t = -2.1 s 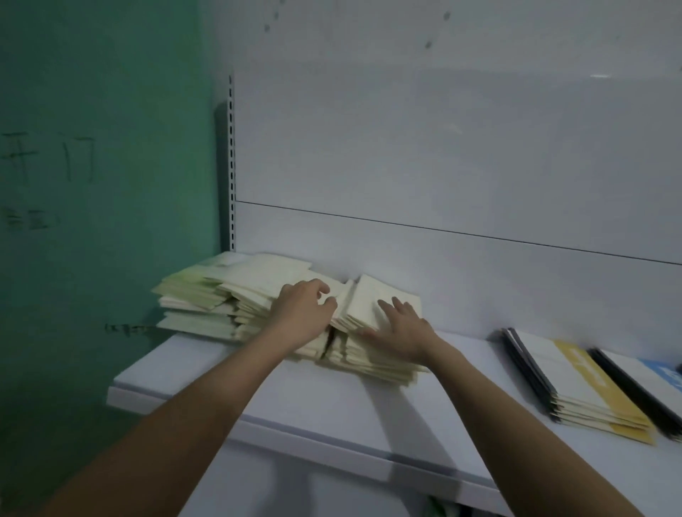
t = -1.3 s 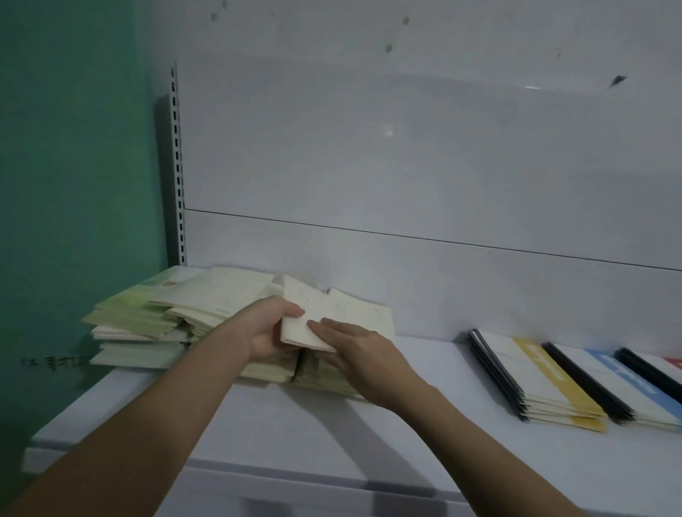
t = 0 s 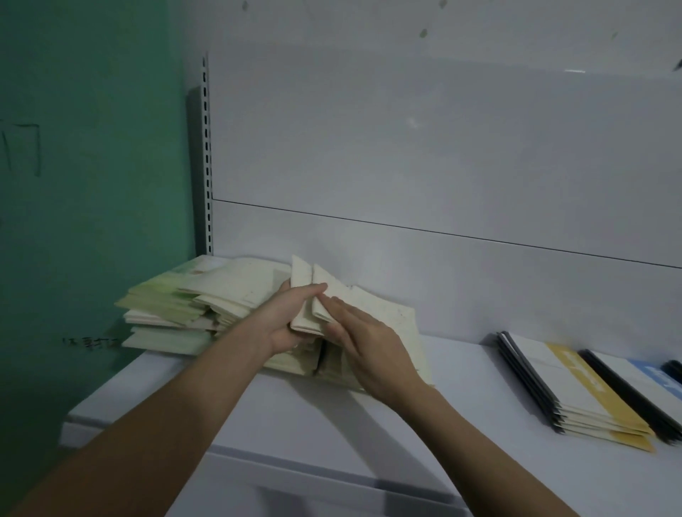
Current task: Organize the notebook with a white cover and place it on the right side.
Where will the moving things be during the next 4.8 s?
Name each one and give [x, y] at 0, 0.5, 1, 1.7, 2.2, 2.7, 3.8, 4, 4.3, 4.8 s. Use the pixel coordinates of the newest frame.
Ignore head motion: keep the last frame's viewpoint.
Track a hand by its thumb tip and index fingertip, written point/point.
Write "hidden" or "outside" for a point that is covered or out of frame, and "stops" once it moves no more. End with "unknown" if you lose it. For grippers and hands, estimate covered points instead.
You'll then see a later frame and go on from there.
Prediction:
bunch of white notebooks: [325, 298] [295, 294] [299, 310] [400, 333] [515, 410] [483, 378] [473, 374] stops
bunch of white notebooks: hidden hidden hidden hidden [369, 323] [369, 323] [369, 323] [373, 329] [368, 338] [302, 279]
left hand: [328, 288]/[323, 285] [264, 289]/[267, 276] [264, 300]/[269, 283] [382, 330]/[372, 306] [505, 427]/[493, 425] [474, 413]/[472, 393] [319, 312]/[318, 298] [317, 309]/[324, 301] [336, 303]/[343, 315] [285, 282]/[289, 270]
right hand: [329, 323]/[319, 293] [361, 332]/[367, 327] [411, 308]/[393, 336] [450, 351]/[448, 330] [557, 433]/[560, 396] [502, 404]/[506, 392] [340, 343]/[359, 319] [338, 368]/[358, 339] [393, 343]/[383, 322] [335, 369]/[365, 318]

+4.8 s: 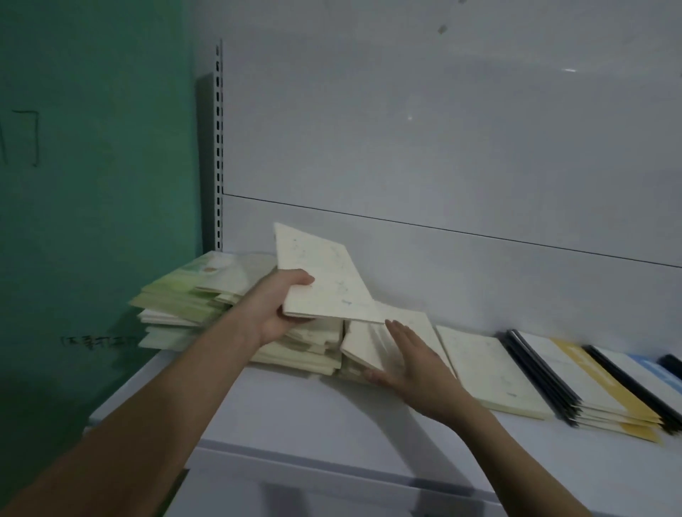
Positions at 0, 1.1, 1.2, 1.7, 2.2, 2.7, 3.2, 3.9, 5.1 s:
bunch of white notebooks: [323, 277] [352, 314] [349, 316] [325, 307] [344, 329] [360, 342] [448, 353] [499, 358] [494, 365]
left hand: [313, 282]/[314, 269] [354, 320]/[355, 298] [339, 315]/[335, 287] [311, 306]/[304, 274] [327, 323]/[321, 289] [334, 335]/[327, 303] [420, 345]/[419, 333] [543, 397]/[489, 360] [369, 362]/[362, 347]
right hand: [364, 369]/[388, 317] [370, 351]/[350, 319] [399, 320]/[379, 304] [390, 371]/[392, 349] [392, 323]/[367, 329] [405, 350]/[409, 328] [481, 385]/[472, 354] [536, 367]/[530, 351] [389, 377]/[394, 338]

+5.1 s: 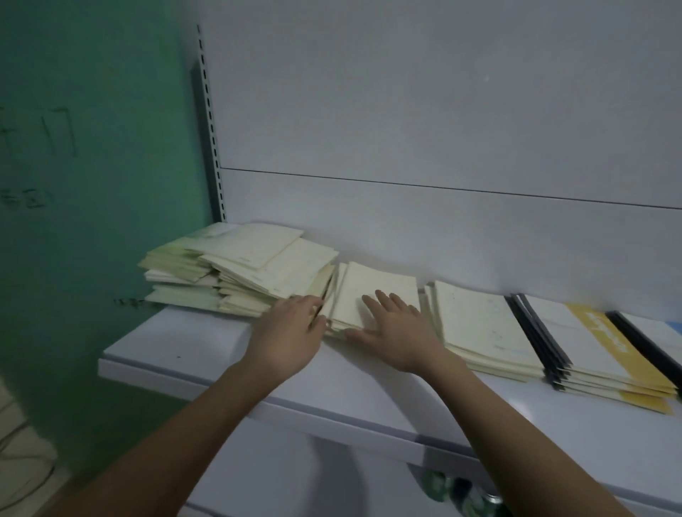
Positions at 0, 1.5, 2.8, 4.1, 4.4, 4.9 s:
bunch of white notebooks: [375, 295] [294, 274] [294, 266] [292, 282] [295, 292] [360, 306]
left hand: [322, 312]/[323, 300] [265, 284]/[277, 251] [259, 259]/[265, 245] [270, 277]/[281, 260] [273, 281]/[285, 273] [328, 300]/[330, 285]
right hand: [347, 328]/[364, 294] [329, 333]/[342, 319] [351, 302]/[358, 296] [264, 324]/[269, 287] [270, 335]/[267, 299] [391, 334]/[393, 326]

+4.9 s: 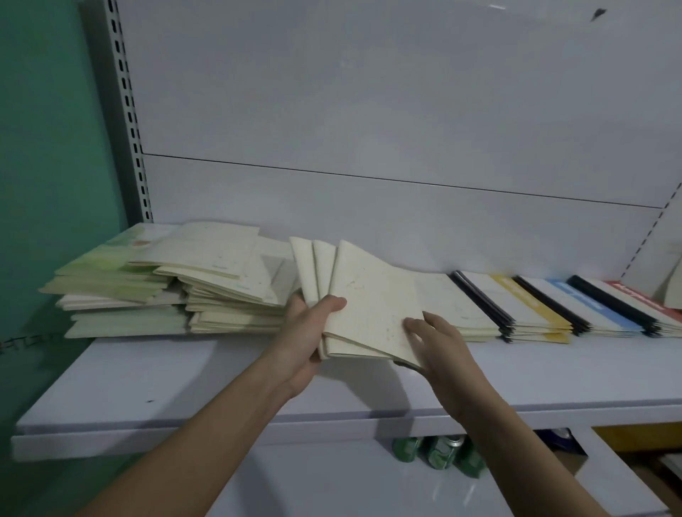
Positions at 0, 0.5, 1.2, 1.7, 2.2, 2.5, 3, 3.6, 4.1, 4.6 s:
bunch of white notebooks: [364, 302] [449, 293] [448, 291] [443, 296] stops
bunch of white notebooks: hidden [347, 297] [347, 297] [347, 297] [347, 297] [350, 302] [346, 304] [283, 282] [260, 295] [280, 277]
left hand: [343, 301]/[334, 285] [417, 300]/[415, 290] [442, 291]/[429, 288] [401, 274]/[404, 260] [320, 323]/[325, 317] [299, 339]/[303, 335] [341, 290]/[355, 306] [266, 276]/[263, 243] [235, 287]/[237, 244] [271, 250]/[275, 240]
right hand: [405, 324]/[398, 316] [474, 307]/[469, 280] [463, 304]/[463, 290] [454, 268]/[441, 270] [322, 327]/[329, 299] [328, 344]/[332, 314] [348, 336]/[330, 309] [326, 321]/[324, 302] [357, 284]/[349, 308] [310, 288]/[295, 265]

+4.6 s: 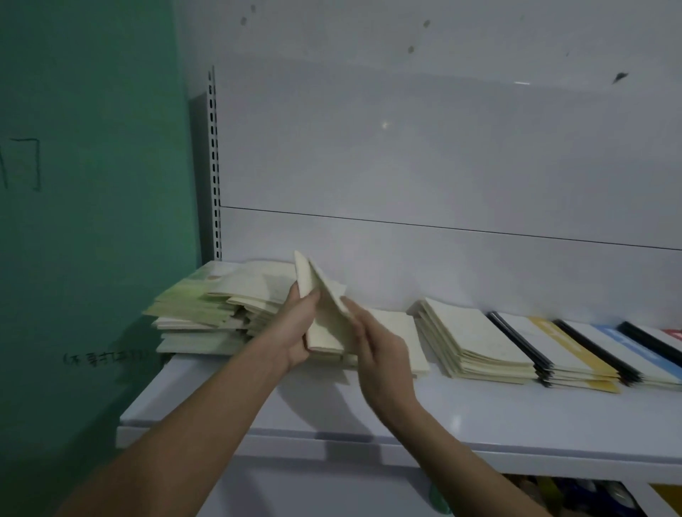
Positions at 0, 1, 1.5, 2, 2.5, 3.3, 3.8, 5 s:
bunch of white notebooks: [327, 309] [312, 309] [345, 309] [417, 301] [482, 314] [480, 326] stops
bunch of white notebooks: hidden hidden hidden hidden [385, 334] [385, 334] [385, 334] [353, 311]
left hand: [321, 286]/[324, 278] [293, 299]/[288, 280] [340, 295]/[334, 276] [398, 292]/[389, 281] [458, 311]/[448, 303] [446, 314]/[443, 319] [355, 369]/[356, 383] [351, 318]/[352, 293]
right hand: [354, 318]/[341, 299] [380, 359]/[373, 344] [358, 337]/[353, 301] [459, 307]/[454, 305] [503, 315]/[504, 308] [500, 297]/[493, 284] [365, 370]/[375, 338] [406, 351]/[405, 333]

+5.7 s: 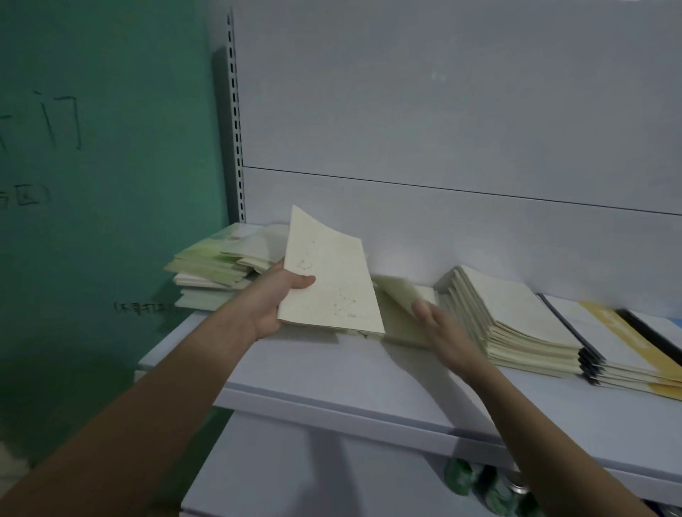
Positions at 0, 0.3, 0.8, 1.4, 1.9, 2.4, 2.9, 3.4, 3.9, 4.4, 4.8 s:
bunch of white notebooks: [328, 277] [363, 289] [357, 276] [338, 270] [350, 300] [375, 307] [448, 300] [516, 290] [506, 300] [519, 305] [519, 305]
left hand: [315, 281]/[322, 258] [350, 276]/[361, 267] [354, 275]/[360, 272] [328, 264]/[328, 259] [336, 288]/[344, 288] [365, 303]/[363, 296] [433, 292]/[427, 287] [507, 285]/[489, 271] [498, 290]/[497, 278] [425, 299]/[423, 294] [365, 343]/[374, 352]
right hand: [414, 298]/[400, 315] [416, 271]/[395, 275] [389, 289]/[366, 278] [385, 337]/[391, 322] [441, 269]/[423, 293] [385, 346]/[366, 324] [494, 320]/[493, 299] [563, 302]/[561, 280] [547, 315]/[549, 319] [503, 266]/[489, 271] [378, 341]/[391, 318]

